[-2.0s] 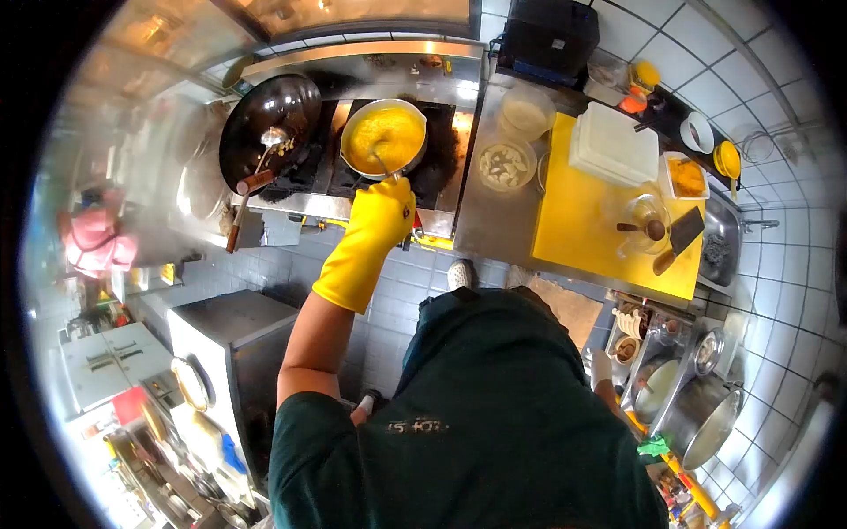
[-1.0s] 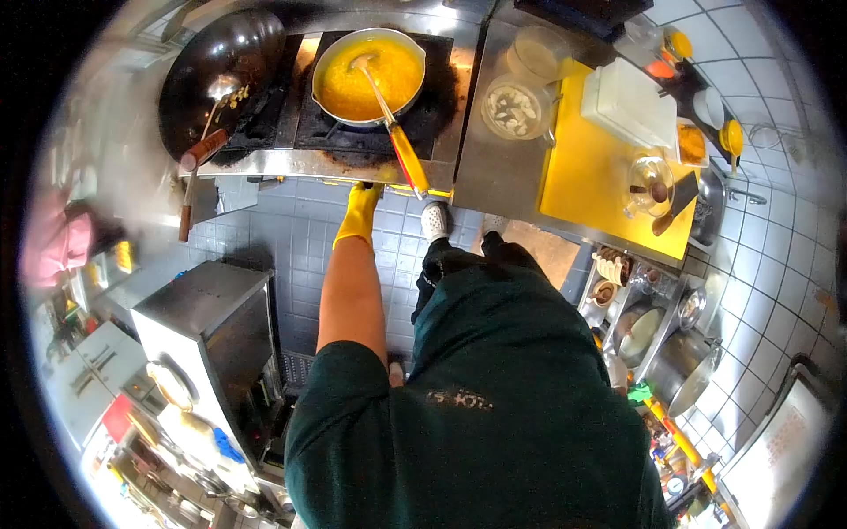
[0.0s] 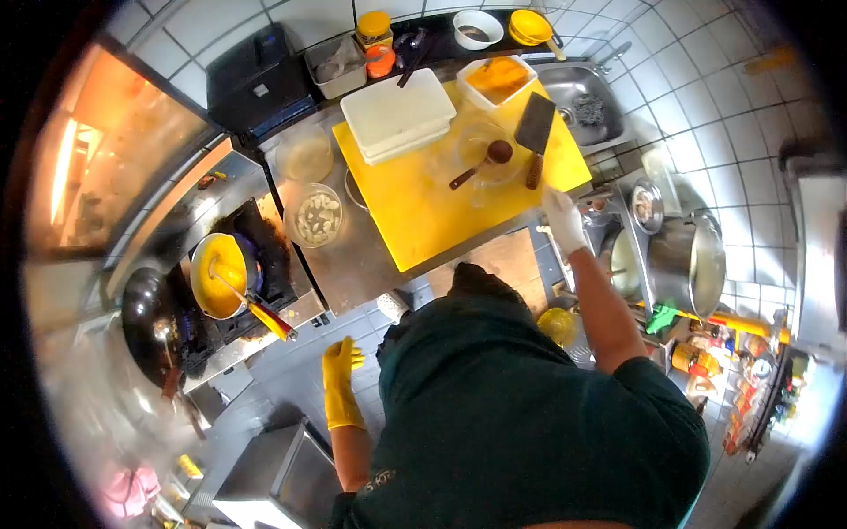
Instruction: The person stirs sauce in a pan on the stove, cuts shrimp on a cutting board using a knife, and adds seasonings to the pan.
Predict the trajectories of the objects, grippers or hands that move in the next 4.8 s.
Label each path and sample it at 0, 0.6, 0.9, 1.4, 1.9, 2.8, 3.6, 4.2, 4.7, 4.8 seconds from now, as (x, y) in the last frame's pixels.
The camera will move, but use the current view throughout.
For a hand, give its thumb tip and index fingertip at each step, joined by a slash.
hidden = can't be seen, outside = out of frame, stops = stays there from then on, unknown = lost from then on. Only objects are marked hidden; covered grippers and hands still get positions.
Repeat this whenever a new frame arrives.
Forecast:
clear round container: (484, 155) (436, 183) (412, 196) stops
brown wooden ladle: (483, 163) (433, 192) (404, 214) stops
cleaver with wooden handle: (535, 132) (535, 132) (535, 132) (535, 132) (530, 135) (522, 149) stops
left hand: (348, 337)/(354, 343) (440, 227)/(418, 221) (407, 253)/(385, 251) (541, 179)/(523, 163) (541, 181)/(533, 150) (531, 196)/(519, 163) (532, 200)/(518, 162) (533, 199)/(520, 162) (537, 198)/(520, 162) (523, 194)/(520, 157)
right hand: (544, 197)/(544, 189) (477, 174)/(469, 153) (492, 185)/(479, 174) (586, 165)/(579, 157) (658, 208)/(661, 206) (641, 198)/(656, 186) (620, 168)/(625, 159) (645, 198)/(651, 204) stops

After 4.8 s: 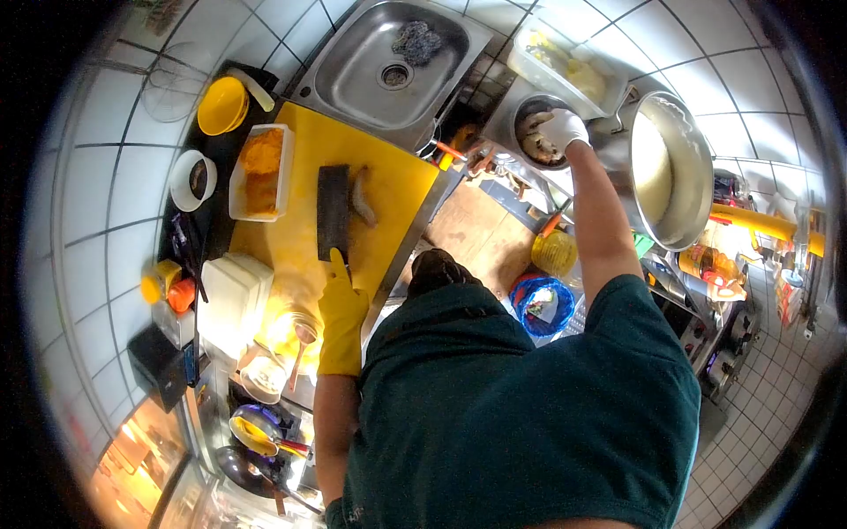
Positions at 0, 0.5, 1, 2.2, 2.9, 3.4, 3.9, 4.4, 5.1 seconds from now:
cleaver with wooden handle: (333, 217) (321, 244) (313, 276) (299, 269) (307, 261) (317, 281) (307, 239) (311, 236) (321, 257)
raw shrimp: (360, 197) (360, 197) (360, 197) (360, 197) hidden hidden (352, 196) (356, 199) (341, 223)
raw shrimp: hidden (567, 108) (299, 216) (273, 286) (267, 300) stops
raw shrimp: hidden (569, 107) (331, 185) (314, 210) (307, 214) (297, 228) (281, 260) stops
left hand: (359, 284)/(330, 249) (341, 301)/(323, 281) (340, 328)/(326, 313) (335, 327)/(306, 308) (337, 321)/(315, 293) (344, 334)/(322, 314) (330, 309)/(311, 277) (325, 297)/(310, 268) (347, 319)/(326, 294)
right hand: (539, 128)/(548, 120) (567, 114)/(576, 108) (333, 193)/(345, 183) (332, 245)/(327, 239) (334, 211)/(335, 205) (331, 218)/(328, 213) (357, 220)/(358, 203) (367, 216)/(362, 196) (359, 222)/(351, 211)

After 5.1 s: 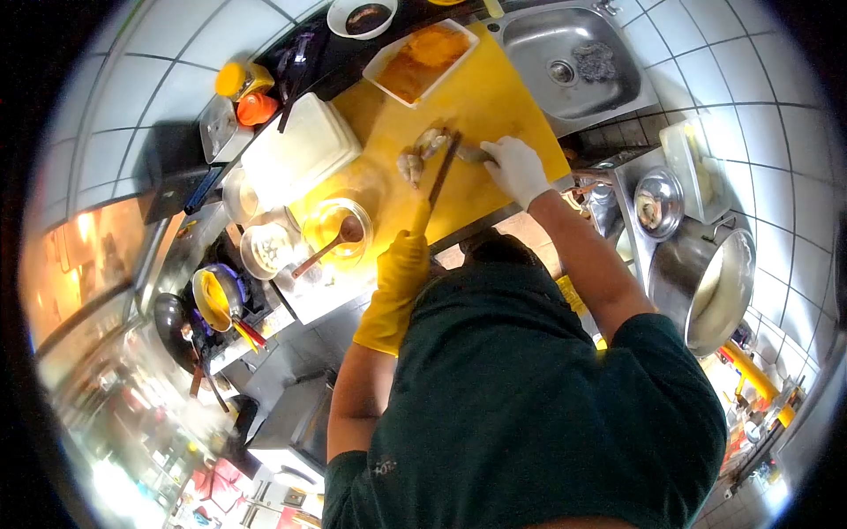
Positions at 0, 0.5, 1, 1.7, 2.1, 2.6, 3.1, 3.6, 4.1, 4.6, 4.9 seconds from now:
cleaver with wooden handle: (443, 169) (468, 152) (392, 178) (407, 177) (438, 166) (445, 167) (443, 164) (441, 171) stops
raw shrimp: (471, 153) (483, 153) (467, 140) (457, 140) (452, 135) (443, 127) (443, 130) (442, 134) (442, 134) hidden hidden
raw shrimp: (410, 167) (410, 167) (410, 167) (410, 167) (435, 160) (429, 157) (434, 159) (439, 160) (439, 160) hidden hidden
long metal wok ladle: (201, 368) (201, 368) (201, 368) (201, 368) (201, 368) (201, 368) (201, 368) (201, 368) (201, 368) (201, 368) (194, 384)
left hand: (421, 241)/(423, 205) (438, 220)/(444, 180) (402, 236)/(387, 209) (417, 221)/(416, 224) (435, 206)/(435, 209) (447, 204)/(422, 185) (445, 211)/(427, 184) (327, 321)/(302, 307) (237, 414)/(225, 422) (221, 394)/(210, 387) (214, 408)/(210, 400)
right hand: (491, 164)/(489, 150) (493, 163)/(498, 144) (492, 154)/(491, 117) (476, 194)/(464, 129) (453, 176)/(461, 117) (451, 168)/(448, 123) (460, 167)/(459, 118) (447, 172)/(443, 137) (438, 190)/(452, 176) (411, 312)/(413, 303) (405, 320)/(411, 310)

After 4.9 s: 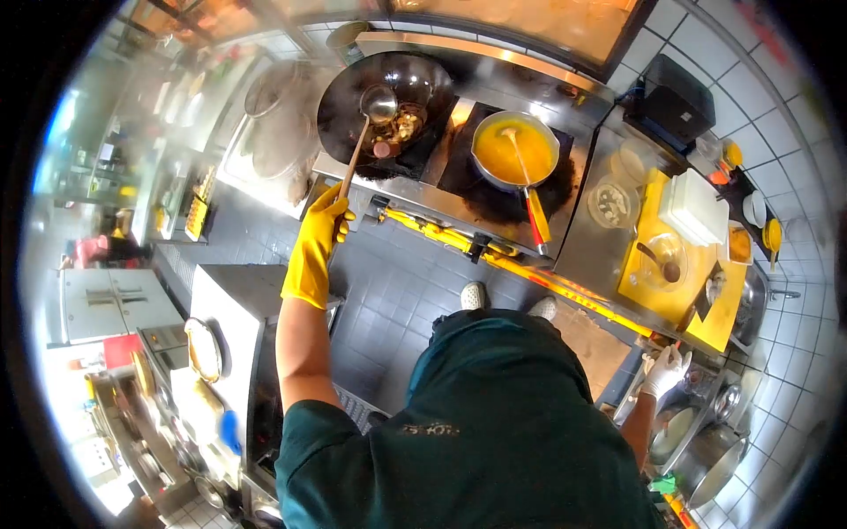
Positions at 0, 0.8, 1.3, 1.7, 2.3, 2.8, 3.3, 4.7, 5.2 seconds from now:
long metal wok ladle: (357, 148) (371, 112) (362, 113) (367, 136) (369, 156) (360, 150) (363, 158) (371, 153) (371, 153)
left hand: (345, 198)/(346, 185) (358, 159)/(357, 135) (351, 161)/(350, 136) (355, 183)/(351, 165) (349, 173)/(361, 179) (342, 195)/(338, 177) (338, 201)/(325, 183) (480, 240)/(472, 230) (491, 240)/(468, 215)
right hand: (670, 351)/(674, 349) (662, 374)/(662, 378) (655, 387)/(656, 388) (654, 382)/(654, 386) (659, 371)/(662, 366) (645, 368)/(648, 365) (623, 374)/(624, 377) (629, 448)/(625, 454) (612, 422)/(613, 424)

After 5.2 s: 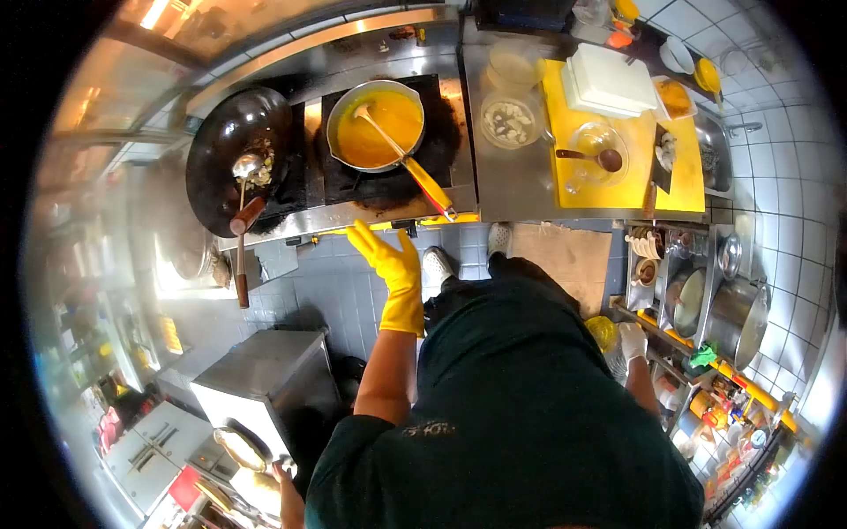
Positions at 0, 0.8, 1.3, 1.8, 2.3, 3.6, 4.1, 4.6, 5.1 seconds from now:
metal spoon with yellow handle: (398, 151) (380, 173) (428, 140) (406, 145) (363, 162) (412, 145) (399, 153) (410, 151) (410, 151)
glass seasoning jar with yellow label: (623, 20) (623, 20) (623, 20) (618, 12) (633, 18) (633, 88) (610, 88) (555, 103) (467, 151)
yellow jar lid: (627, 9) (627, 9) (627, 9) (621, 1) (641, 3) (666, 78) (644, 73) (583, 72) (494, 129)
left hand: (395, 232)/(357, 223) (425, 210)/(414, 204) (460, 166)/(455, 162) (443, 165)/(440, 154) (345, 192)/(345, 184) (438, 174)/(434, 165) (436, 181)/(429, 178) (512, 185)/(467, 134) (500, 157)/(458, 123)
right hand: (620, 327)/(622, 327) (662, 247)/(666, 240) (664, 51)/(673, 37) (615, 3)/outside (633, 3)/outside (658, 85)/(665, 63) (634, 82)/(640, 56) (572, 88)/(581, 68) (486, 144)/(493, 110)

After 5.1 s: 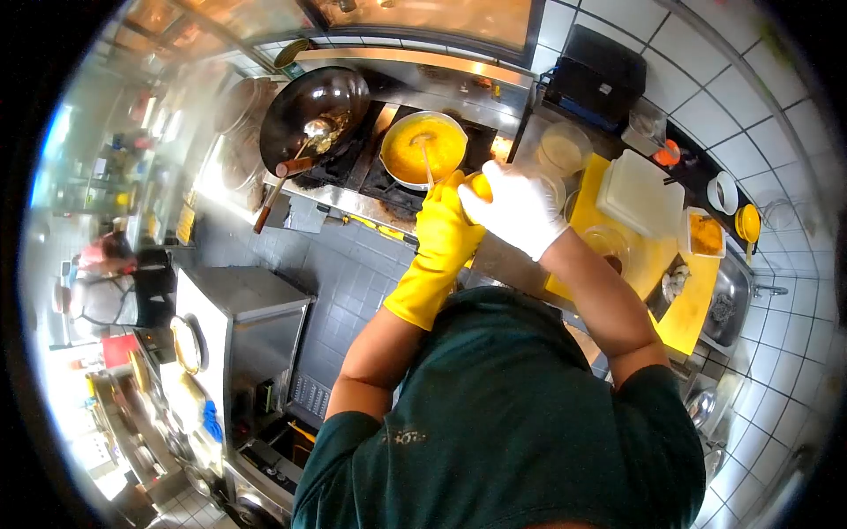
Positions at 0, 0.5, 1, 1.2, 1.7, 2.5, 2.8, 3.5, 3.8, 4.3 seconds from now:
glass seasoning jar with yellow label: (466, 198) (458, 190) (418, 160) (415, 151) (417, 147) (417, 150) (420, 149) (419, 149) (410, 147) (537, 194)
yellow jar lid: (482, 186) (512, 172) (573, 199) (589, 213) (598, 218) (595, 211) (592, 213) (593, 212) (591, 209) (576, 176)
left hand: (486, 213)/(462, 173) (471, 206)/(447, 171) (424, 171)/(410, 148) (415, 162)/(404, 148) (413, 153)/(405, 141) (421, 162)/(405, 148) (420, 162)/(406, 146) (420, 160)/(406, 145) (428, 160)/(408, 148) (566, 228)/(554, 175)
right hand: (468, 195)/(489, 172) (521, 165)/(496, 147) (575, 193)/(558, 175) (606, 198)/(574, 189) (620, 206)/(583, 195) (613, 199)/(582, 189) (610, 201)/(579, 190) (612, 199)/(581, 189) (607, 199)/(579, 186) (555, 198)/(561, 158)

